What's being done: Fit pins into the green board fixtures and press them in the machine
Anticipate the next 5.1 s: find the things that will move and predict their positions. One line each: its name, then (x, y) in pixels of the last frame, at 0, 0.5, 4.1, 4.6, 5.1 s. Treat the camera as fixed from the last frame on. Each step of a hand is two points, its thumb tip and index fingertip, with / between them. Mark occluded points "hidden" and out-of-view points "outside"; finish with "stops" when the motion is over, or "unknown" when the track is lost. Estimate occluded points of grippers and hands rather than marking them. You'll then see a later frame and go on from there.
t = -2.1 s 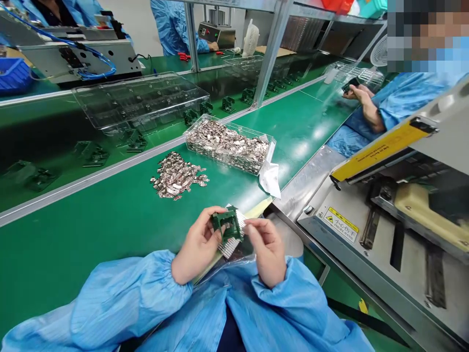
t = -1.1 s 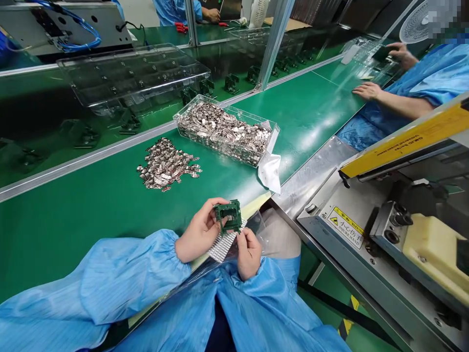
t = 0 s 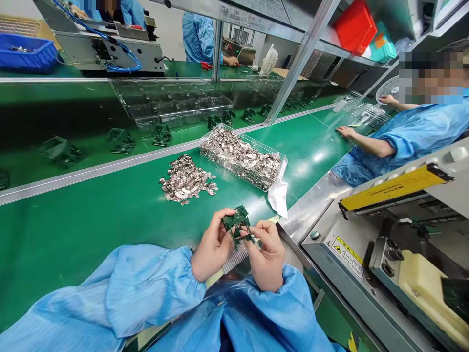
green board fixture: (238, 225) (247, 237) hidden hidden hidden
green board fixture: (161, 134) (161, 134) hidden hidden (225, 219)
right hand: (246, 232)/(242, 229) (245, 232)/(248, 237) (215, 179)/(216, 180) (222, 182)/(224, 178) (283, 221)/(276, 218)

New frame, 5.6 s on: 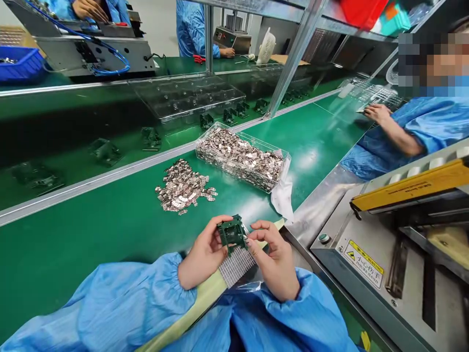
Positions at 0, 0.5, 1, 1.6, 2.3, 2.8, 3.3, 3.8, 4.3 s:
green board fixture: (232, 234) (237, 239) (234, 238) (235, 238) (250, 234) (253, 223) (245, 242) (250, 255) outside
left hand: (238, 247)/(233, 222) (234, 246)/(236, 228) (232, 241)/(232, 227) (230, 246)/(231, 231) (248, 240)/(243, 222) (249, 235)/(249, 216) (245, 249)/(238, 229) (240, 258)/(244, 239) unknown
right hand: (249, 239)/(247, 242) (240, 242)/(242, 250) (240, 241)/(239, 244) (237, 243)/(238, 248) (259, 269)/(251, 273) unknown

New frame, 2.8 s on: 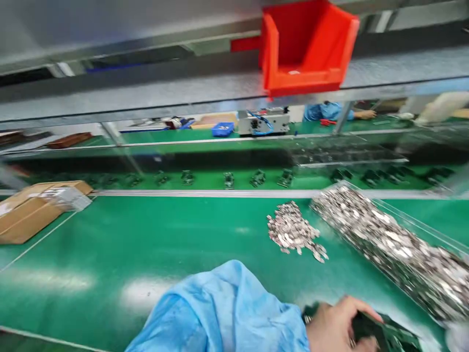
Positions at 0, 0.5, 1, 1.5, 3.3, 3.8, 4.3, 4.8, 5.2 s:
green board fixture: hidden hidden hidden hidden outside (327, 176) (340, 175) stops
green board fixture: (385, 334) outside outside hidden hidden hidden hidden hidden hidden
green board fixture: (286, 178) (286, 178) (286, 178) (286, 178) (286, 178) (297, 169) (309, 160) (230, 225) (244, 227)
left hand: (374, 349)/(375, 318) outside/(364, 321) outside/(372, 345) unknown

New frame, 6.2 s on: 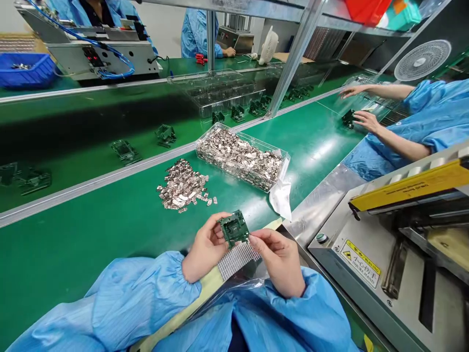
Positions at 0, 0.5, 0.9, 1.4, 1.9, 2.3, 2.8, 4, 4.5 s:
green board fixture: (234, 229) (237, 234) (237, 237) (238, 241) (242, 247) (245, 233) (243, 226) (275, 284) hidden
left hand: (241, 246)/(232, 218) (238, 244)/(236, 222) (235, 240)/(236, 226) (237, 242)/(237, 228) (243, 252)/(241, 234) (246, 238)/(244, 221) (245, 232)/(239, 216) (258, 281)/(275, 261) outside
right hand: (251, 237)/(248, 237) (245, 236)/(243, 242) (244, 236)/(243, 241) (244, 240)/(246, 245) (259, 249)/(259, 253) (251, 259)/(248, 273) (246, 267)/(251, 284) (275, 299)/(289, 261) outside

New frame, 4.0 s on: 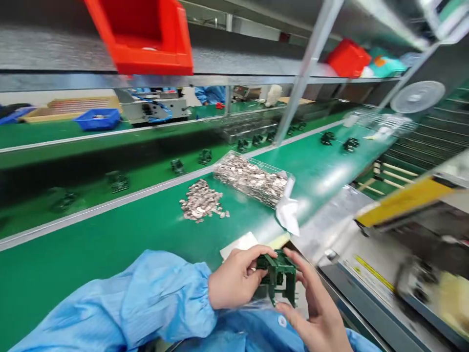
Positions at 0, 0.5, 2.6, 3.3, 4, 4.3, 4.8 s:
green board fixture: hidden outside (234, 144) stops
green board fixture: (205, 155) hidden (206, 131) (134, 233) (241, 226) (241, 230) (240, 230)
left hand: (263, 277)/(277, 259) outside (205, 143)/(204, 140) (150, 250)/(130, 217) (251, 243)/(238, 220) (252, 244)/(238, 223) (250, 243)/(236, 223)

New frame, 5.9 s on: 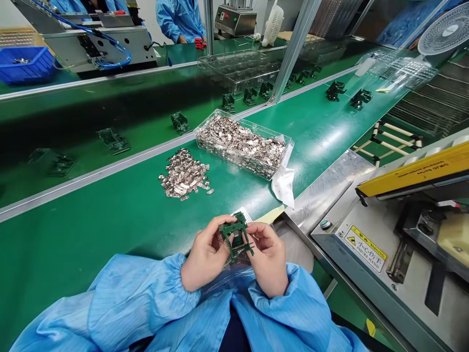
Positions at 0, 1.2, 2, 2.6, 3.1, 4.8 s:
green board fixture: hidden hidden outside outside outside (311, 180)
green board fixture: (237, 236) (249, 213) (242, 229) (239, 242) outside hidden
left hand: (234, 235)/(236, 221) (247, 220)/(249, 205) (241, 235)/(240, 218) (232, 249)/(239, 232) outside (292, 187)/(285, 172)
right hand: (242, 233)/(246, 233) (257, 241)/(252, 250) (256, 239)/(252, 240) (242, 244)/(254, 235) outside unknown

